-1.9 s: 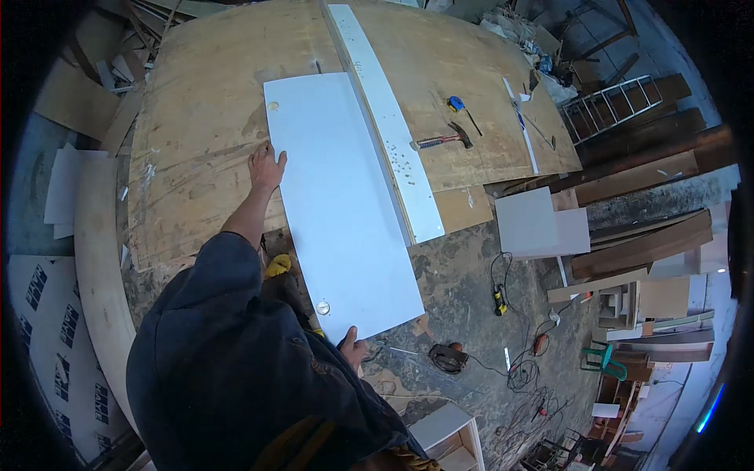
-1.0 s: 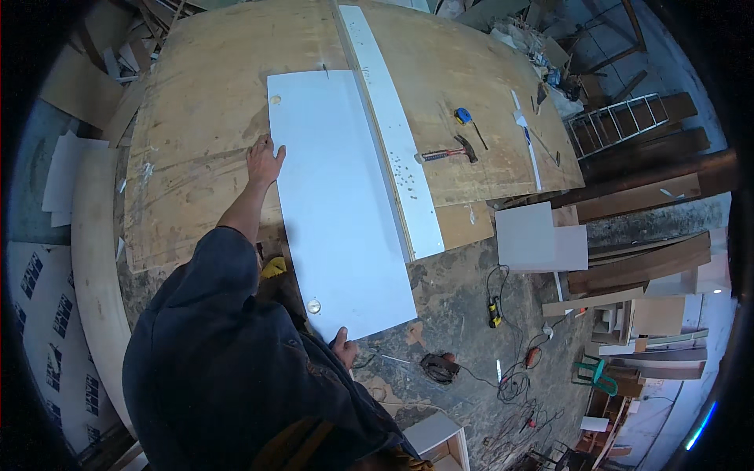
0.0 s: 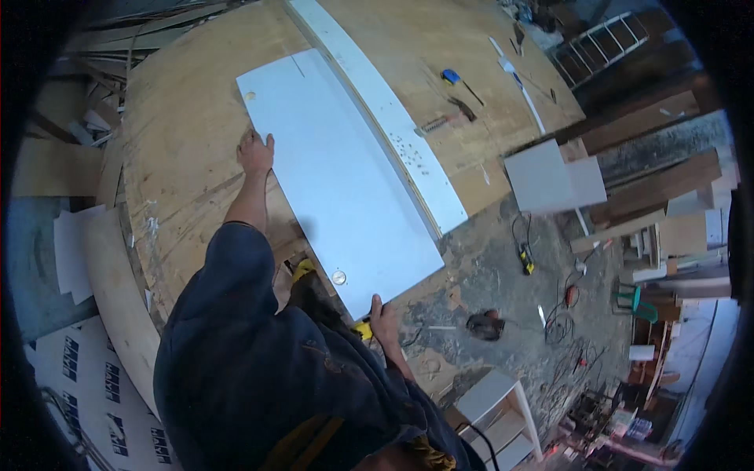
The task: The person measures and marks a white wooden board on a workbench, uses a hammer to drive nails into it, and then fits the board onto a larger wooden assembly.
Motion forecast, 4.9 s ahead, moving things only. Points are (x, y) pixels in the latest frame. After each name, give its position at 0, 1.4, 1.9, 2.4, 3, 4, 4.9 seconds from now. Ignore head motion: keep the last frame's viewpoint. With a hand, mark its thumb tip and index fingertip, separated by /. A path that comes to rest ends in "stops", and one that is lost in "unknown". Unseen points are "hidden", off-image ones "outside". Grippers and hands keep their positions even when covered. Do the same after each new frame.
white board with two round hinge holes: (338, 183) (344, 183) (329, 162) (321, 136) (308, 108) (299, 110) (284, 89)
left hand: (271, 134)/(252, 130) (308, 199)/(289, 187) (294, 174)/(277, 163) (282, 149)/(265, 140) (273, 120)/(255, 113) (288, 156)/(267, 146) (276, 128)/(259, 120)
right hand: (377, 296)/(380, 308) (366, 306)/(365, 291) (353, 280)/(351, 265) (333, 253)/(336, 235) (315, 216)/(319, 199) (310, 219)/(320, 203) (286, 185)/(294, 180)

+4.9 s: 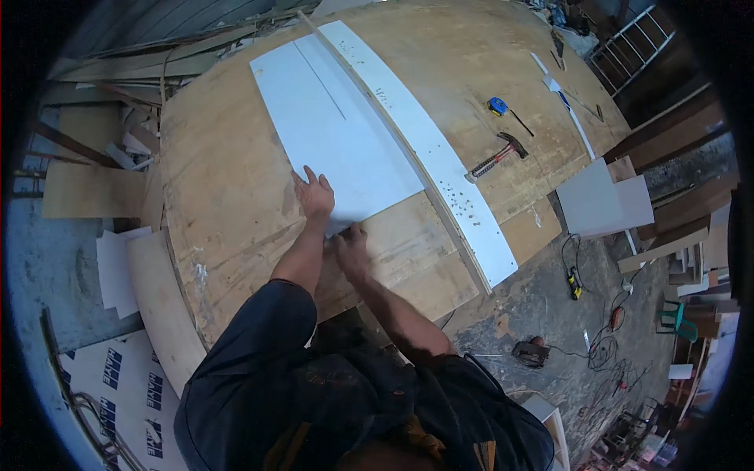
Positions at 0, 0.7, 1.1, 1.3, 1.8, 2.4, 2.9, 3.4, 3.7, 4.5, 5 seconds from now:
white board with two round hinge holes: (333, 132) (333, 104) (326, 94) (317, 92) (314, 86) (311, 81) (304, 79) (300, 79) (299, 80) (252, 97) (240, 135)
left hand: (328, 173)/(309, 163) (318, 145)/(301, 138) (311, 130)/(295, 123) (307, 125)/(292, 119) (301, 114)/(286, 109) (300, 109)/(285, 105) unknown
right hand: (341, 234)/(348, 228) (332, 200)/(338, 204) (326, 183)/(332, 186) (321, 177)/(328, 179) (310, 166)/(326, 150) (311, 157)/(316, 154) (308, 157)/(323, 140) (310, 156)/(316, 148) (307, 154)/(314, 148) (269, 159)/(280, 133) (276, 235)/(278, 206)

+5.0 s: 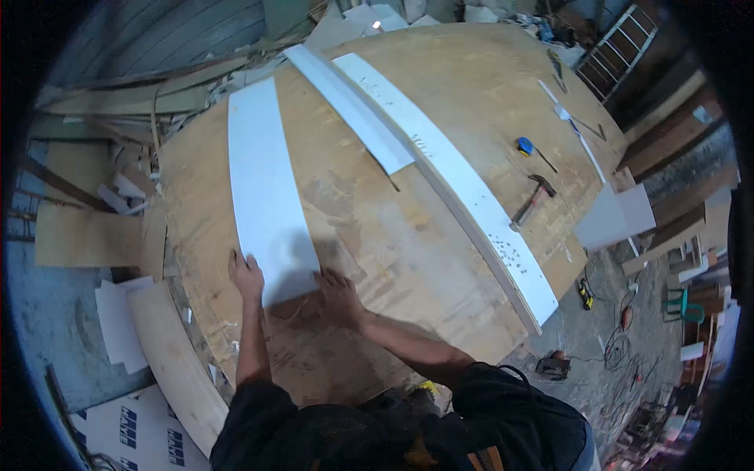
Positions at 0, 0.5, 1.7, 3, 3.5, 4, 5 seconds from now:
white board with two round hinge holes: (265, 188) (365, 326) (459, 350) (476, 306) (472, 296) (461, 274) (454, 265)
left hand: (251, 254)/(239, 247) (361, 346)/(348, 335) (410, 332)/(392, 325) (429, 269)/(408, 263) (418, 251)/(399, 246) (402, 227)/(385, 225) (426, 274)/(412, 276)
right hand: (322, 302)/(321, 271) (414, 390)/(419, 375) (508, 430)/(502, 427) (507, 402)/(503, 401) (502, 391)/(496, 395) (495, 380)/(489, 381) (480, 369)/(479, 364)

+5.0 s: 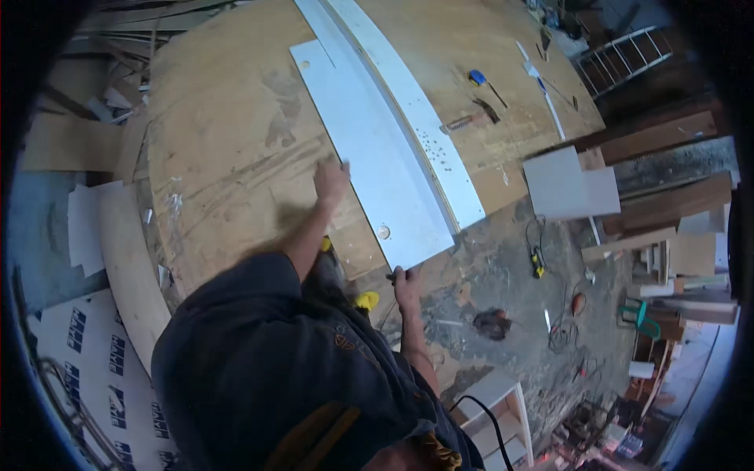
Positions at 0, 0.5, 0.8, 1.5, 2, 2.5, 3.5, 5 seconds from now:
white board with two round hinge holes: (371, 153) (369, 147) (370, 137) (353, 119) (342, 100) (334, 87) (316, 60) (305, 40)
left hand: (341, 157)/(331, 161) (350, 180)/(344, 174) (339, 171)/(334, 167) (327, 142)/(321, 140) (318, 126)/(313, 124) (313, 110)/(307, 109) (299, 83)/(295, 81) (290, 59)/(287, 60)
right hand: (395, 269)/(395, 266) (394, 272)/(396, 262) (387, 263)/(388, 261) (369, 232)/(378, 241) (358, 212)/(365, 220) (349, 190)/(356, 198) (328, 149)/(334, 152) (314, 117)/(319, 119)

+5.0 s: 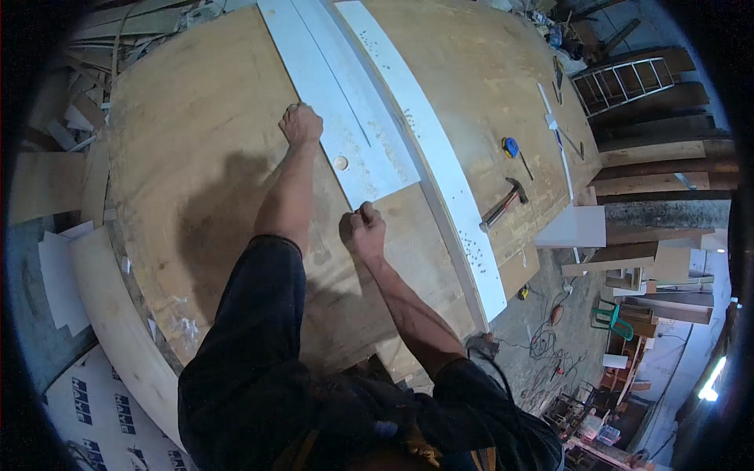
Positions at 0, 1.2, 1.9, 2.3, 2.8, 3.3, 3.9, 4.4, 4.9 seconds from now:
white board with two round hinge holes: (336, 94) (326, 77) (313, 71) (279, 78) (283, 62) (285, 173) (411, 326) (446, 309) (437, 281)
left hand: (310, 112)/(304, 111) (300, 86)/(297, 87) (295, 74)/(292, 75) (260, 86)/(258, 87) (246, 220)/(244, 214) (236, 262)/(232, 252) (390, 309)/(377, 300) (422, 278)/(409, 271) (413, 257)/(400, 251)
right hand: (355, 216)/(360, 219) (339, 181)/(344, 184) (331, 168)/(335, 171) (272, 195)/(272, 184) (262, 168)/(287, 145) (323, 294)/(346, 263) (450, 404)/(466, 386) (463, 392)/(479, 374) (454, 376)/(467, 360)

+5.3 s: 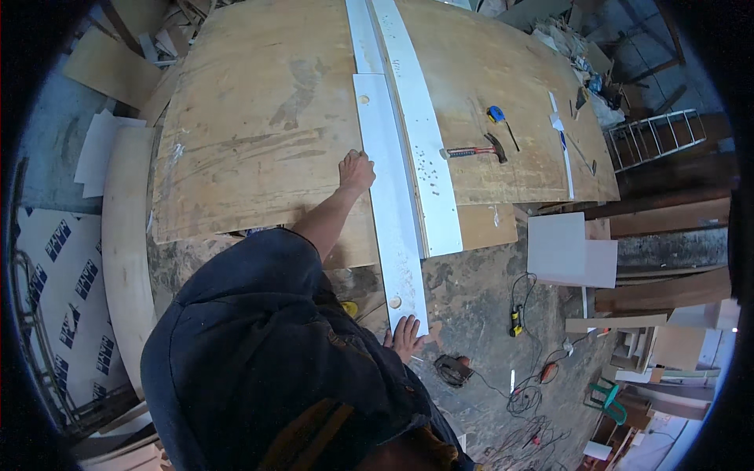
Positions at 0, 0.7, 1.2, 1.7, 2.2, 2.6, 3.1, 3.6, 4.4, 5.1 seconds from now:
white board with two round hinge holes: (389, 200) (389, 183) (380, 162) (386, 168) (379, 142) (373, 120) (376, 123) (377, 122) (373, 96) (370, 78)
left hand: (371, 166)/(362, 159) (366, 141)/(360, 138) (361, 130)/(353, 132) (371, 185)/(364, 184) (365, 156)/(359, 155) (362, 140)/(356, 137) (273, 239)/(269, 228) (292, 209)/(287, 195) (311, 209)/(307, 191) (300, 251)/(287, 225)
right hand: (389, 332)/(404, 318) (384, 303)/(395, 288) (378, 281)/(389, 262) (386, 295)/(389, 272) (379, 261)/(384, 241) (377, 233)/(381, 211) (383, 224)/(381, 206) (380, 220)/(379, 200) (378, 193)/(376, 173) (372, 159)/(372, 146)

